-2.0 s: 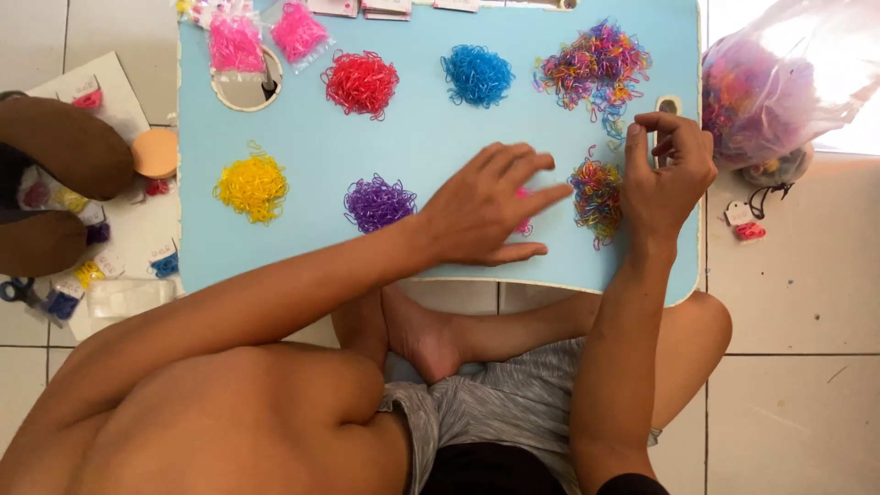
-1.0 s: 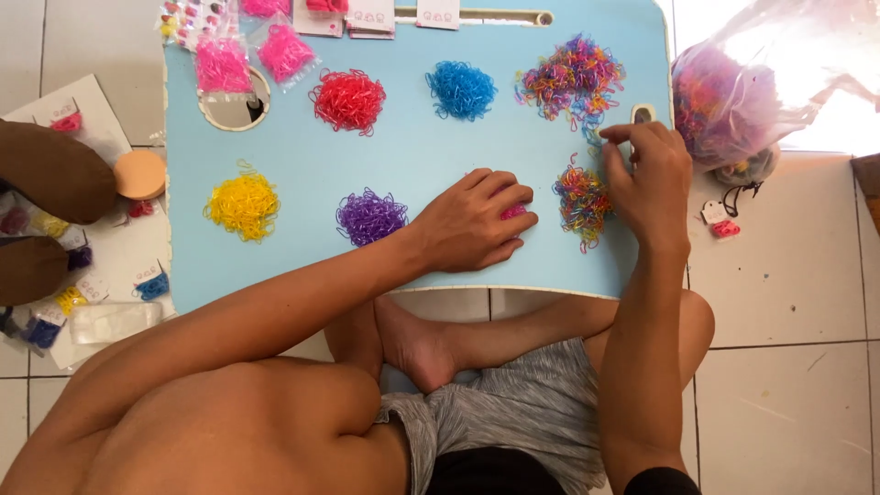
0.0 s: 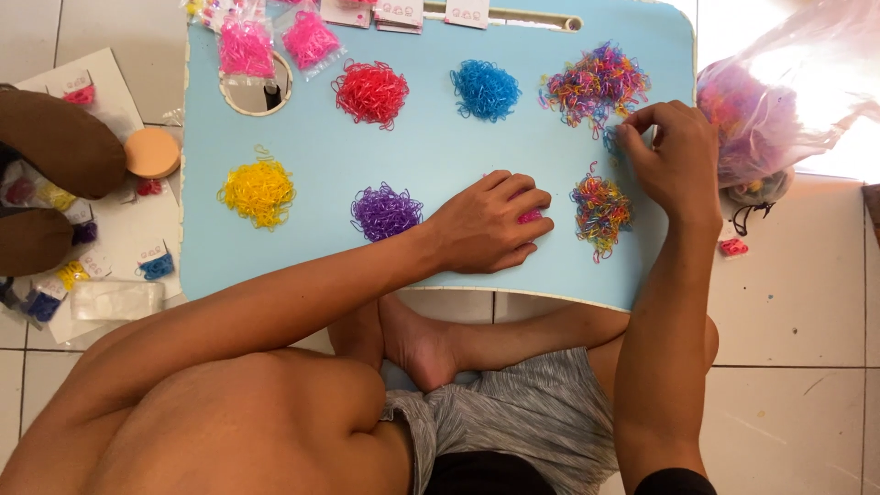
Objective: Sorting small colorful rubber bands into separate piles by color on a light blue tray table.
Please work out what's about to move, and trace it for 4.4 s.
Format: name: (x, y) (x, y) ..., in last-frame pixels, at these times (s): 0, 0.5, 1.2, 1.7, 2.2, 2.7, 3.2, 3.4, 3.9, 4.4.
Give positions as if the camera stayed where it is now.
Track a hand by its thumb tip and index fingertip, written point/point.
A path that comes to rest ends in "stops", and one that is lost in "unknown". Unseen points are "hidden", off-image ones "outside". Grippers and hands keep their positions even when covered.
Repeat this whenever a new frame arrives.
pink rubber band: hidden hidden (620, 132) (624, 140) (628, 161) (536, 198) hidden hidden hidden hidden
left hand: (532, 240)/(537, 224) (532, 240)/(537, 224) (530, 240)/(537, 223) (529, 241)/(536, 224) (528, 241)/(535, 220) (491, 164)/(491, 106) (526, 250)/(545, 184) (536, 243)/(546, 218) (530, 227)/(528, 216) (525, 230)/(526, 217)
right hand: (626, 131)/(632, 131) (645, 132)/(643, 129) (627, 143)/(631, 135) (633, 142)/(639, 144) (641, 159)/(651, 158) (545, 199)/(541, 197) (585, 221)/(581, 221) (586, 232)/(582, 234) (638, 201)/(638, 195) (627, 142)/(626, 129)

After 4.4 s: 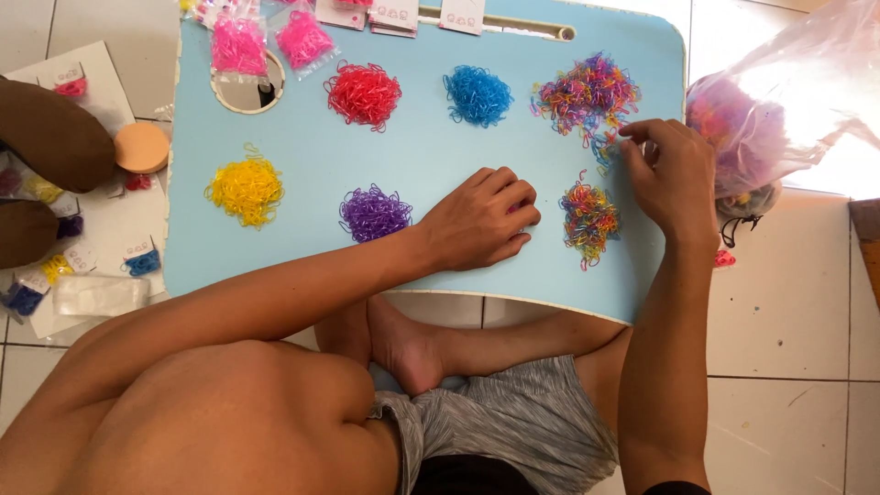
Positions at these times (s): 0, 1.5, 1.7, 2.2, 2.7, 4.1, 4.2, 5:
purple rubber band: (620, 138) (403, 196) hidden hidden hidden hidden hidden hidden
yellow rubber band: hidden hidden hidden hidden hidden (606, 162) (570, 193) (291, 137)
left hand: (524, 231)/(526, 219) (390, 192)/(373, 202) (407, 175)/(388, 171) (425, 239)/(421, 199) (422, 235)/(426, 193) (416, 229)/(416, 195) (435, 234)/(429, 185) (286, 144)/(281, 143)
right hand: (627, 147)/(626, 134) (519, 182)/(516, 181) (531, 198)/(540, 192) (551, 212)/(560, 205) (602, 203)/(611, 199) (610, 169)/(616, 162) (574, 188)/(578, 181) (497, 214)/(501, 206)

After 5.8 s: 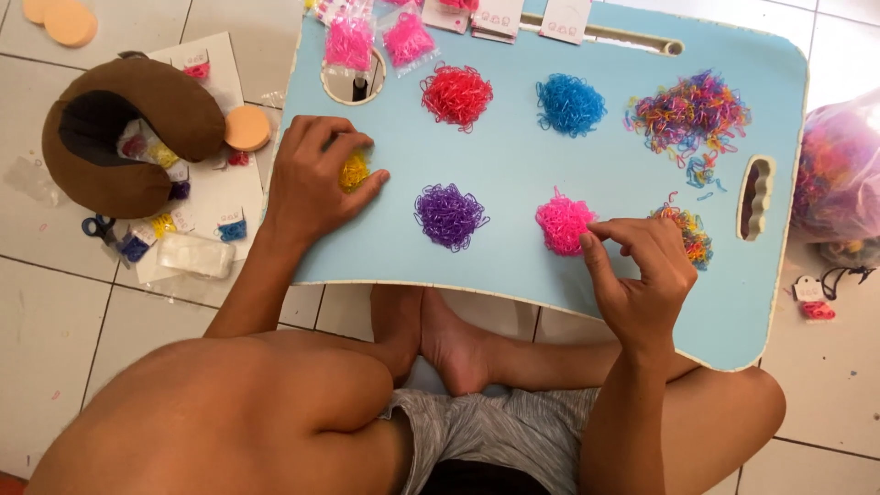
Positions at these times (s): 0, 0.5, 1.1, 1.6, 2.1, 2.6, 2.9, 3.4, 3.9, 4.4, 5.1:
red rubber band: hidden hidden hidden (626, 178) (538, 219) (436, 61) hidden hidden hidden hidden hidden
left hand: (380, 171)/(365, 143) (379, 186)/(354, 119) (493, 145)/(494, 138) (540, 214)/(561, 173) (536, 218)/(536, 221) (422, 62)/(436, 50) (448, 65)/(442, 21) (492, 129)/(447, 29) (497, 109)/(479, 70) (494, 103)/(493, 52) (497, 110)/(501, 73)
right hand: (584, 233)/(593, 231) (656, 224)/(663, 218) (693, 168)/(709, 159) (632, 191)/(635, 179) (540, 215)/(536, 224) (593, 238)/(605, 221) (594, 238)/(606, 225) (586, 241)/(597, 229) (578, 240)/(588, 229) (596, 238)/(604, 227) (593, 241)/(603, 229)

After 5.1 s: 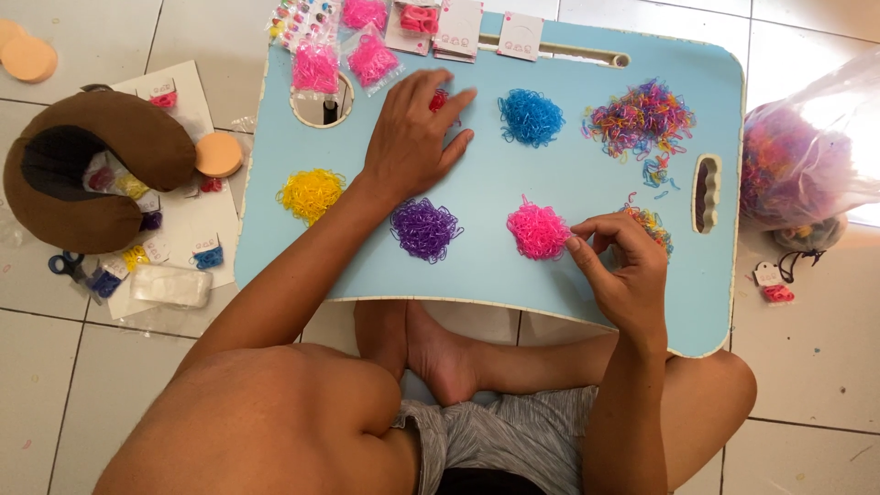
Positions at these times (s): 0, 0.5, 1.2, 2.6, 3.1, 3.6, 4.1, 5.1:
left hand: (468, 126)/(469, 92) (410, 85)/(396, 38) (463, 124)/(446, 71) (432, 97)/(423, 48) (466, 126)/(462, 109) (465, 113)/(456, 57) (471, 130)/(473, 86) (467, 128)/(465, 107)
right hand: (567, 244)/(576, 233) (589, 239)/(598, 229) (604, 240)/(614, 233) (686, 154)/(687, 150) (694, 154)/(690, 143) (682, 162)/(666, 146) (673, 158)/(672, 151) (660, 158)/(665, 150)

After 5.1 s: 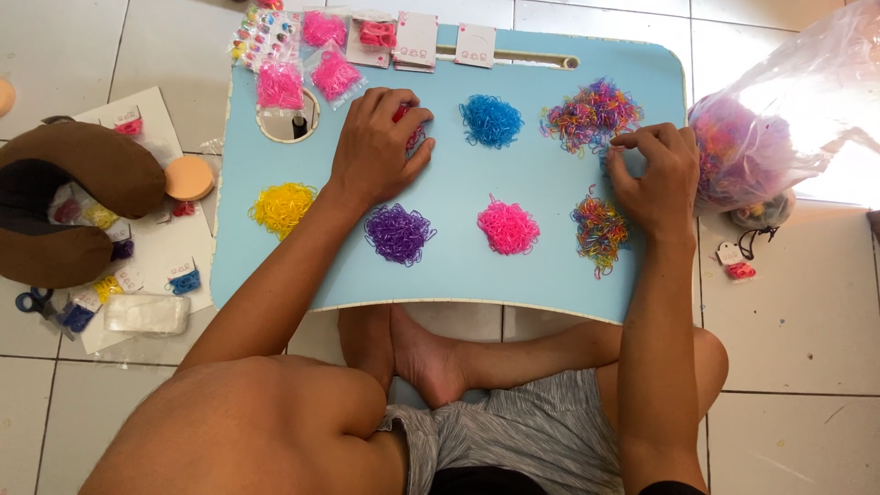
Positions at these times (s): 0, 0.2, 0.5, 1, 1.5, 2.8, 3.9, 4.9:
blue rubber band: hidden hidden (614, 144) (559, 121) hidden hidden hidden hidden
right hand: (615, 152)/(618, 145) (615, 154)/(617, 151) (624, 150)/(625, 148) (565, 127)/(573, 128) (570, 104)/(568, 106) (634, 149)/(634, 143) (619, 141)/(617, 136) (623, 143)/(625, 139)

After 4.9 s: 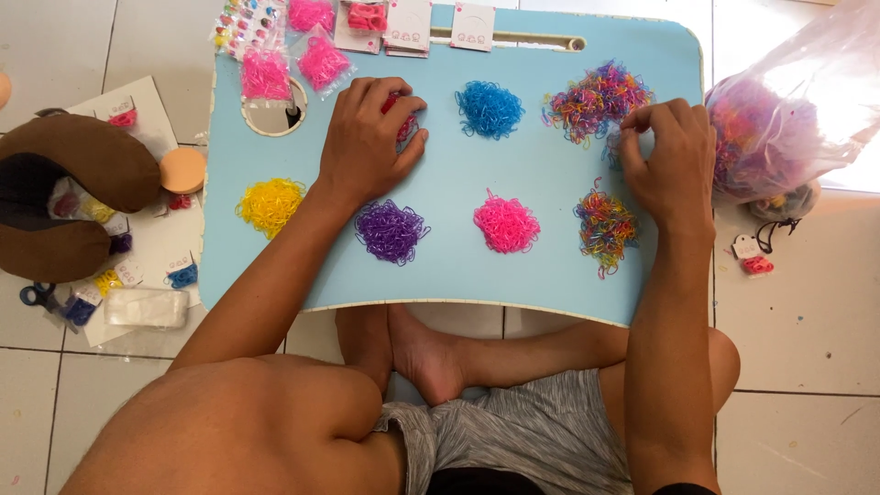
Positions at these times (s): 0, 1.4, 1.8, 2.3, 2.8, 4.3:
purple rubber band: hidden hidden hidden hidden (582, 214) (405, 219)
right hand: (631, 133)/(633, 129) (476, 217)/(484, 190) (558, 215)/(558, 202) (596, 220)/(605, 216) (586, 220)/(591, 206) (414, 221)/(412, 216)

